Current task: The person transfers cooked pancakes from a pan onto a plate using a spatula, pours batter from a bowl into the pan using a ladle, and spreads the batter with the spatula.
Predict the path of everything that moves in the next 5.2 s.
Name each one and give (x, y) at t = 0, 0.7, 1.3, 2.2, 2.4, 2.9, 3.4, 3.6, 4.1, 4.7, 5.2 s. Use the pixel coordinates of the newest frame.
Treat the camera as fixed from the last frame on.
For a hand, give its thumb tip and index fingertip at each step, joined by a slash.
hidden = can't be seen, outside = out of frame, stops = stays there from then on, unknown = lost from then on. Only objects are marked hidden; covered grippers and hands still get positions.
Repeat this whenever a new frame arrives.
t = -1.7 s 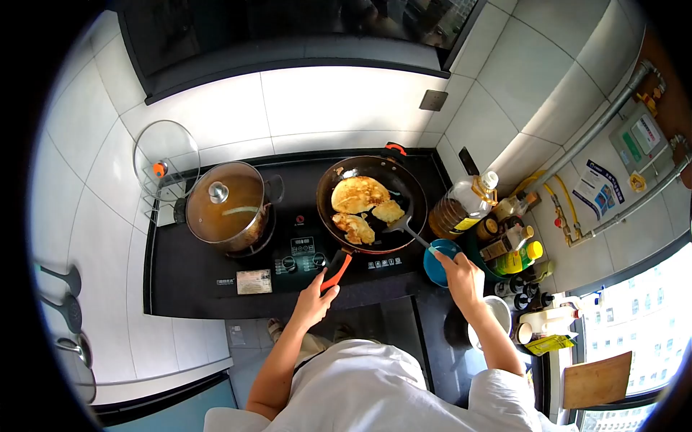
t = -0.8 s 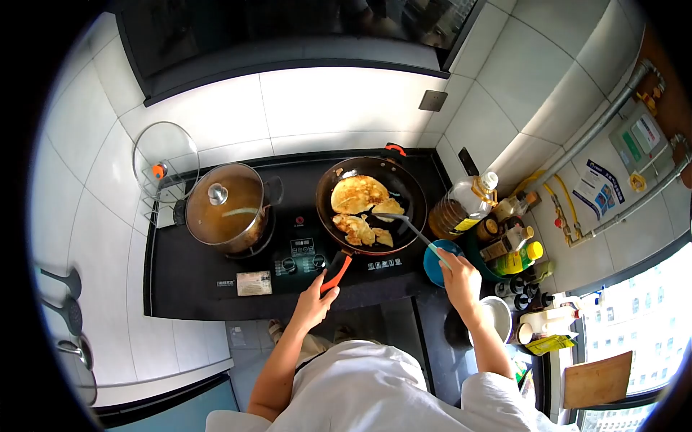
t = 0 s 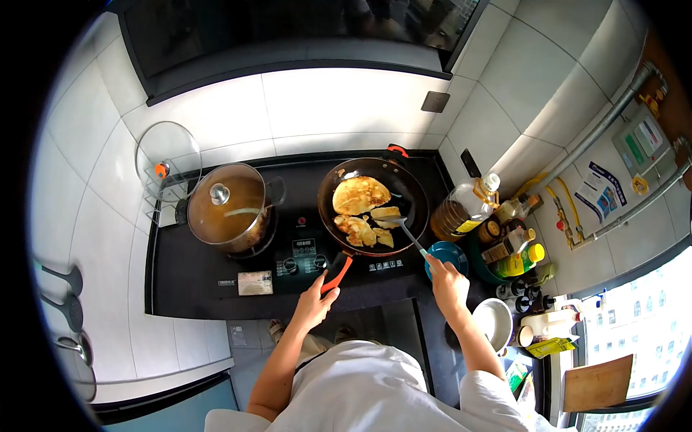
grey spatula with teal handle: (411, 235) (402, 225) (385, 217) (360, 196) (360, 212) (413, 212) (419, 211) (426, 208) (422, 217) (390, 217) (409, 236)
large oval pancake: (361, 195) (365, 199) (368, 197) (368, 198) (368, 198) (366, 198) (366, 204) (365, 205) (366, 202) (359, 191) (380, 200)
squarish pancake piece: (386, 217) (388, 225) (388, 225) (388, 225) (388, 225) (389, 226) (385, 233) stops
small pancake scrap: (384, 238) (384, 238) (384, 238) (384, 238) (384, 238) (380, 243) (373, 245) stops
right hand: (434, 269)/(431, 258) (424, 256)/(415, 240) (414, 249)/(405, 233) (369, 233)/(373, 220) (387, 244)/(388, 230) (429, 248)/(432, 230) (439, 245)/(439, 228) (444, 240)/(446, 226) (454, 216)/(453, 217) (414, 230)/(410, 231) (430, 252)/(424, 250)

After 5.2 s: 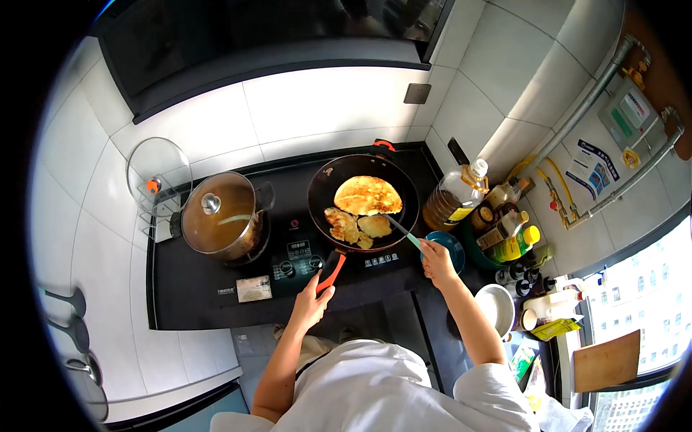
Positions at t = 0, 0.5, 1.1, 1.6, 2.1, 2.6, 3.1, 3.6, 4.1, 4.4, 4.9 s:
grey spatula with teal handle: (400, 228) (457, 262) (458, 285) (457, 281) (454, 283) (453, 284) (454, 294) (454, 284) (457, 267) (421, 224) (414, 224)
large oval pancake: (368, 195) (437, 220) (449, 253) (447, 251) (447, 251) (447, 253) (447, 257) (441, 256) stops
right hand: (422, 243)/(416, 241) (479, 295)/(472, 290) (469, 307)/(465, 304) (471, 300)/(465, 298) (467, 303)/(462, 300) (465, 305)/(460, 302) (475, 312)/(469, 309) (482, 316)/(474, 310) (476, 295)/(471, 290) (453, 248)/(450, 236) (448, 221)/(443, 223)

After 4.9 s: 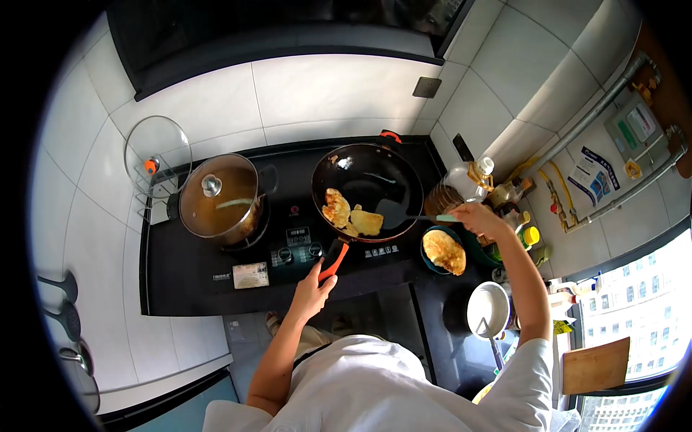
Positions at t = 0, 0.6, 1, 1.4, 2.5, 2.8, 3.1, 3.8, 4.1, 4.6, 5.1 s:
grey spatula with teal handle: (419, 217) (401, 227) (463, 270) (475, 273) (377, 217) (398, 208) (375, 195) (404, 214) (462, 264) (472, 283) (439, 218)
squarish pancake piece: (367, 221) (366, 203) (445, 230) (450, 254) (450, 254) (450, 254) (450, 254) (450, 254) (450, 254) hidden hidden
ragged browned pancake piece: (336, 208) (336, 208) (336, 208) (336, 208) (334, 173) (342, 173) (344, 173) (379, 177) (445, 230) (446, 254) (446, 254)
small pancake scrap: (349, 230) (349, 230) (349, 230) (349, 230) (328, 194) stops
right hand: (454, 216)/(449, 217) (442, 248)/(432, 247) (478, 301)/(472, 295) (481, 303)/(485, 296) (408, 226)/(400, 228) (429, 215)/(423, 218) (402, 204)/(398, 204) (438, 248)/(429, 243) (479, 297)/(474, 292) (487, 304)/(486, 303) (469, 259)/(466, 253)

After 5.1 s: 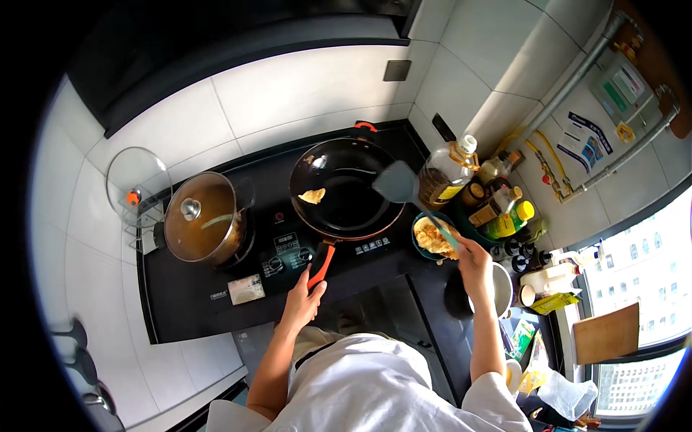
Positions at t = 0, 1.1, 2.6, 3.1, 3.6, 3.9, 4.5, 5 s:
grey spatula with teal handle: (423, 207) (342, 195) (487, 262) (456, 266) (462, 277) (437, 276) stops
small pancake scrap: (313, 195) (307, 183) (445, 239) hidden hidden hidden hidden hidden
metal batter bowl: (492, 288) (492, 288) (492, 288) (492, 288) (492, 288) (492, 288) (489, 290) (463, 267)
metal ladle with purple handle: (500, 325) (500, 325) (500, 325) (500, 325) (500, 325) (500, 325) (508, 317) (499, 294)
left hand: (326, 284)/(310, 265) (325, 284)/(308, 265) (359, 279)/(344, 246) (358, 312)/(355, 277) (421, 342)/(423, 311) (468, 315)/(454, 305) (468, 297)/(463, 295) (433, 283)/(429, 279)
right hand: (460, 248)/(456, 241) (378, 206)/(372, 206) (474, 300)/(478, 290) (446, 311)/(448, 294) (445, 319)/(456, 309) (497, 351)/(492, 345) (516, 331)/(510, 329) (531, 314)/(522, 308)

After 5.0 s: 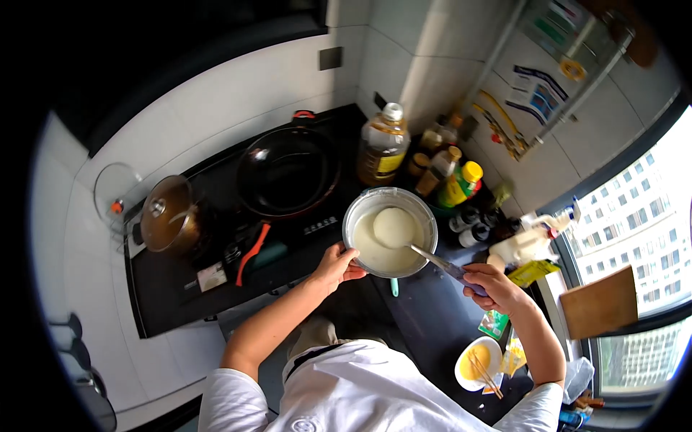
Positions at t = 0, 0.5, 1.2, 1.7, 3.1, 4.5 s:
metal batter bowl: (389, 232) (261, 200) (215, 174) (202, 164) (220, 157) (242, 180)
metal ladle with purple handle: (429, 257) (305, 214) (260, 163) (298, 147) (323, 181) (297, 157)
left hand: (357, 249)/(358, 248) (240, 222)/(246, 223) (205, 196)/(209, 198) (191, 188)/(195, 190) (205, 189)/(209, 191) (221, 205)/(228, 207)
right hand: (467, 277)/(460, 272) (343, 216)/(340, 222) (282, 152)/(285, 160) (325, 139)/(330, 147) (344, 213)/(335, 192) (332, 178)/(326, 165)

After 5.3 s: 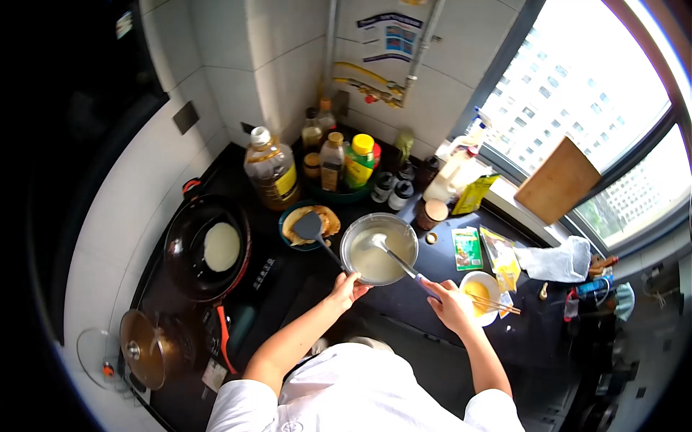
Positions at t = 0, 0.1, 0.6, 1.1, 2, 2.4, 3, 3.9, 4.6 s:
grey spatula with teal handle: (327, 247) (327, 247) (327, 247) (328, 251) (236, 253) (231, 248) (217, 239) (206, 247) (213, 259)
metal ladle with purple handle: (402, 262) (408, 269) (395, 257) (388, 262) stops
left hand: (359, 272)/(362, 272) (368, 272)/(371, 272) (362, 253)/(364, 257) (216, 301)/(206, 292) (223, 335)/(228, 333) stops
right hand: (431, 299)/(424, 281) (434, 302)/(428, 284) (415, 294)/(411, 276) (347, 279)/(349, 267) (267, 273)/(254, 257) (258, 259)/(247, 249) (239, 255)/(230, 244) (226, 263)/(215, 253) (239, 272)/(227, 262)

